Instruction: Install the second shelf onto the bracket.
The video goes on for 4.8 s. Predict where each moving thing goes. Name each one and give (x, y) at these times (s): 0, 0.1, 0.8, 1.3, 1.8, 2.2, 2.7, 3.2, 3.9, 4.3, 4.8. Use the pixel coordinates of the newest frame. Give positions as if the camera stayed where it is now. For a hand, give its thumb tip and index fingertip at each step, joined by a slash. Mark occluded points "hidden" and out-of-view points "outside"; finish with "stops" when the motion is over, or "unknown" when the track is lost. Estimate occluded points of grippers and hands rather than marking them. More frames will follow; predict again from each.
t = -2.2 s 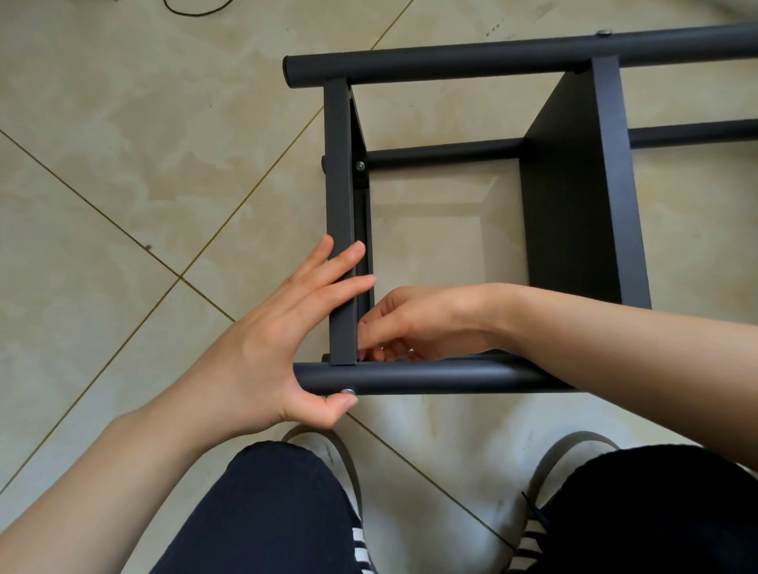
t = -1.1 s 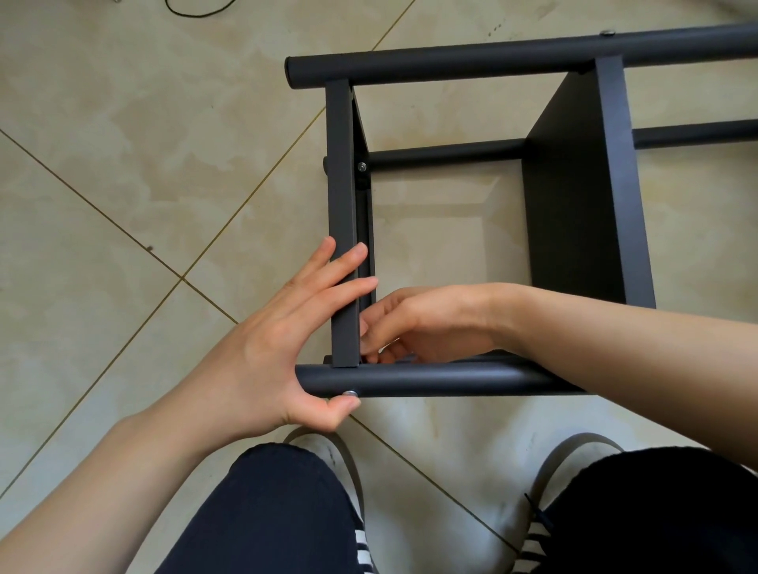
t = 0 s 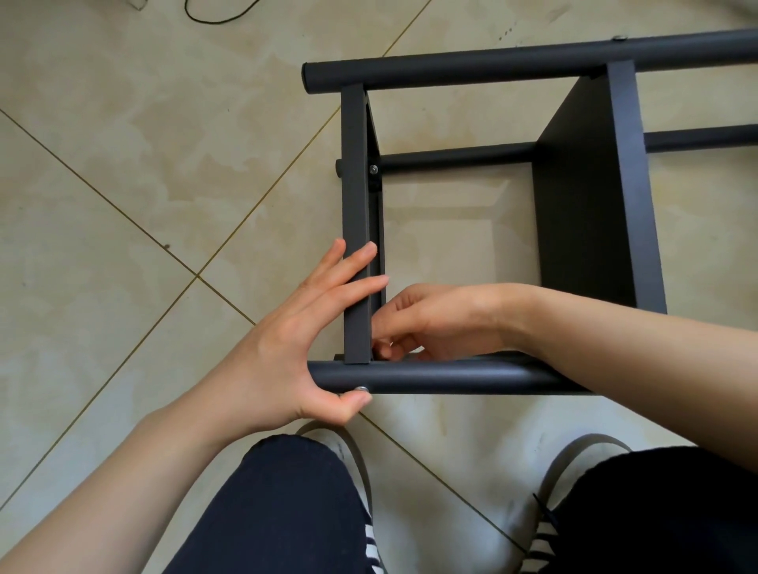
black three-tier shelf rack: (596, 208) (598, 211) (614, 229) (645, 215) hidden hidden hidden hidden hidden hidden hidden
left hand: (368, 393)/(390, 278) (367, 391)/(385, 278) (370, 370)/(361, 339) (400, 332)/(372, 284) unknown
right hand: (359, 338)/(375, 359) (362, 332)/(373, 356) (430, 366)/(424, 366) (467, 356)/(439, 338) (678, 142)/(608, 78) unknown

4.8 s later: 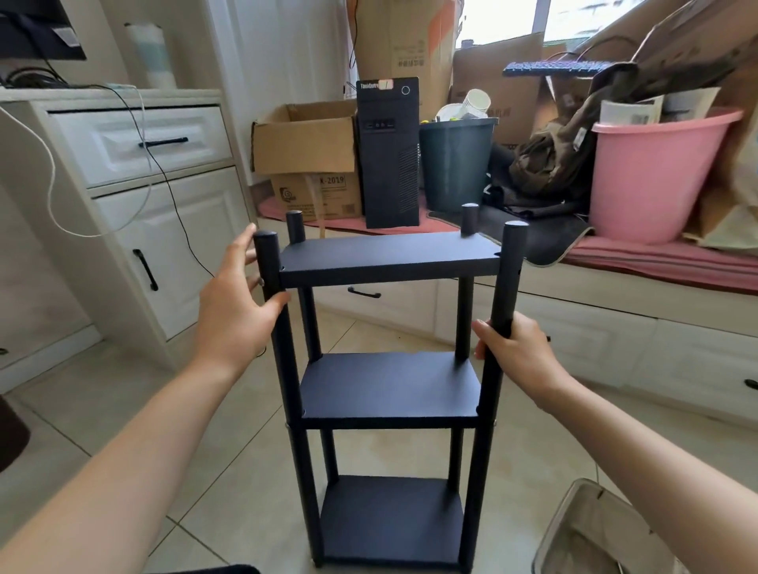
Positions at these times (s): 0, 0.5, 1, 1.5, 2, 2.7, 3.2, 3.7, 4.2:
black three-tier shelf rack: (391, 388) (393, 397) (419, 424) (419, 437) (408, 440) (423, 400) (434, 411) (438, 421) (429, 403)
left hand: (290, 293)/(251, 223) (338, 295)/(367, 253) (449, 311)/(467, 281) (446, 320)/(468, 289) (452, 326)/(468, 292) (476, 295)/(493, 269) (499, 309)/(506, 278) (529, 339)/(520, 288) (557, 334)/(523, 292)
right hand: (477, 320)/(482, 339) (472, 331)/(485, 362) (463, 366)/(490, 396) (469, 379)/(483, 407) (457, 376)/(481, 404) (474, 336)/(484, 362) (523, 386)/(507, 366) (527, 387)/(512, 359) (534, 443)/(531, 422)

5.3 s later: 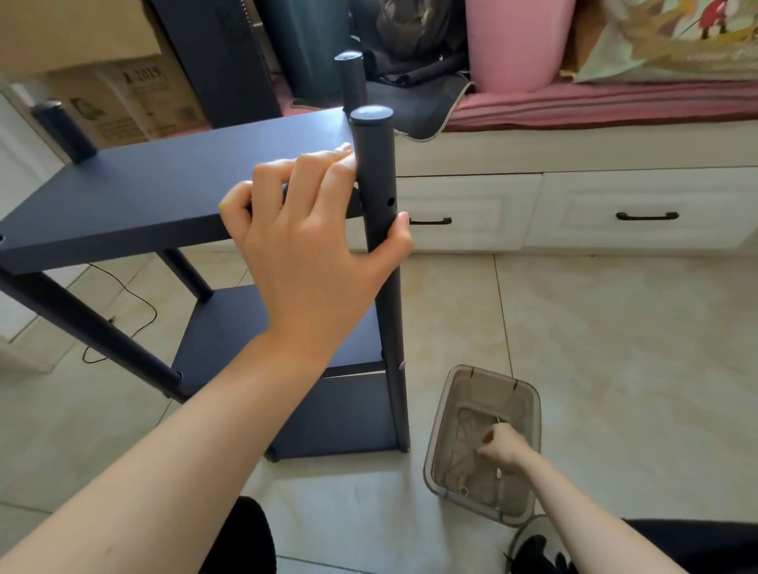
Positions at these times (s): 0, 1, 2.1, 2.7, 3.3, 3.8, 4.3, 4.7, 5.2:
black three-tier shelf rack: (284, 337) (307, 316) (298, 321) (272, 344) (271, 342) (267, 343) (262, 340) (242, 343) (252, 342)
silver bolt: hidden hidden (491, 380) (434, 316) (403, 190) (416, 189) (414, 200) (406, 190) (390, 202)
left hand: (392, 197)/(356, 175) (394, 197)/(358, 191) (397, 197)/(364, 182) (403, 215)/(355, 158) (377, 235)/(340, 161) (383, 235)/(348, 167) (382, 234)/(349, 163) (346, 196)/(356, 167) (345, 183)/(348, 192)
right hand: (485, 453)/(490, 448) (495, 423)/(485, 430) (495, 384)/(502, 381) (450, 306)/(449, 314) (409, 212)/(396, 223) (431, 212)/(428, 222) (431, 234)/(435, 234) (426, 221)/(428, 227) (398, 234)/(419, 236)

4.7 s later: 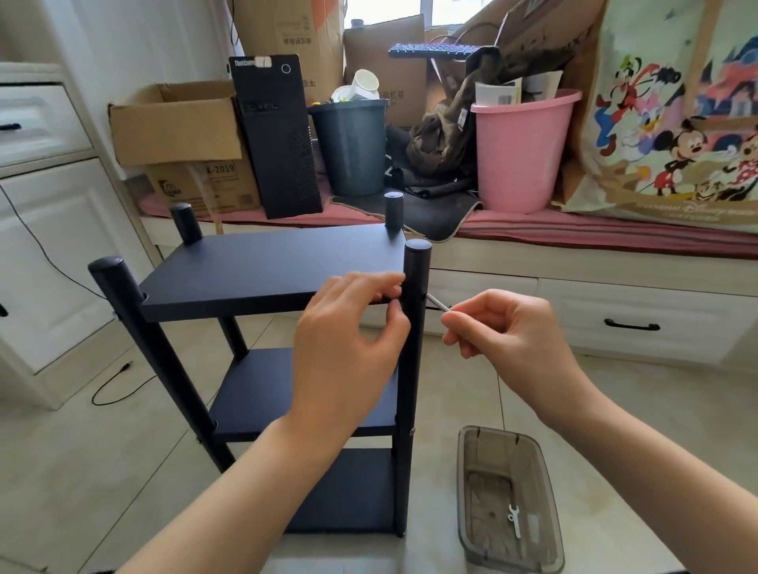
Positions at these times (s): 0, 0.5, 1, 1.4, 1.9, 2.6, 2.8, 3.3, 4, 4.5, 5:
left hand: (395, 298)/(402, 279) (390, 286)/(389, 290) (394, 273)/(406, 280) (394, 279)/(409, 284) (393, 284)/(407, 289) (391, 285)/(402, 289) stops
right hand: (444, 318)/(445, 322) (424, 325)/(439, 327) (429, 313)/(438, 318) (433, 309)/(443, 313) (430, 311)/(442, 314) (424, 308)/(435, 311) (425, 306)/(434, 311) (416, 304)/(430, 304) (423, 307)/(433, 300) (423, 305)/(437, 302) (423, 307)/(436, 308)

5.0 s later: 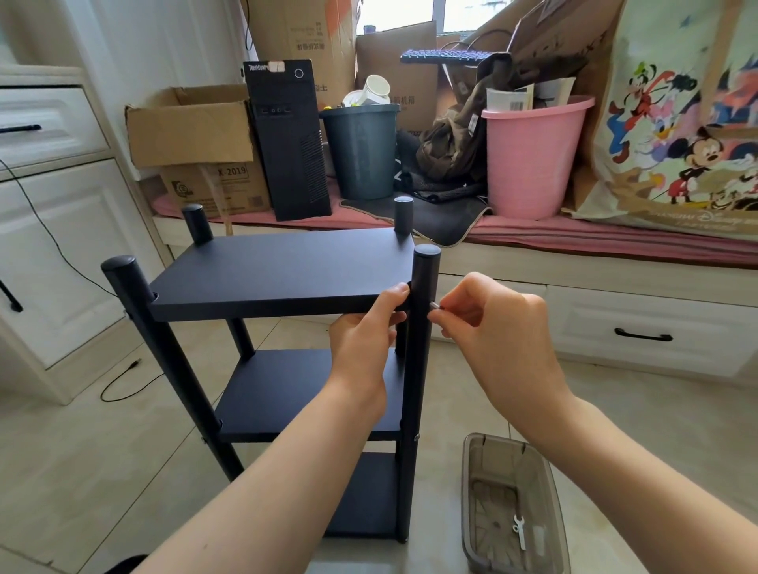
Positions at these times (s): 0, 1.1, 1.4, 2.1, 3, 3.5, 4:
left hand: (396, 287)/(406, 293) (397, 285)/(404, 291) (399, 285)/(406, 294) (400, 284)/(412, 294) (400, 281)/(417, 292) (403, 282)/(413, 319) (399, 295)/(391, 272)
right hand: (432, 311)/(445, 313) (430, 303)/(441, 307) (431, 305)/(440, 308) (425, 304)/(439, 304) (429, 304)/(432, 309) (422, 303)/(420, 267) (425, 303)/(421, 274)

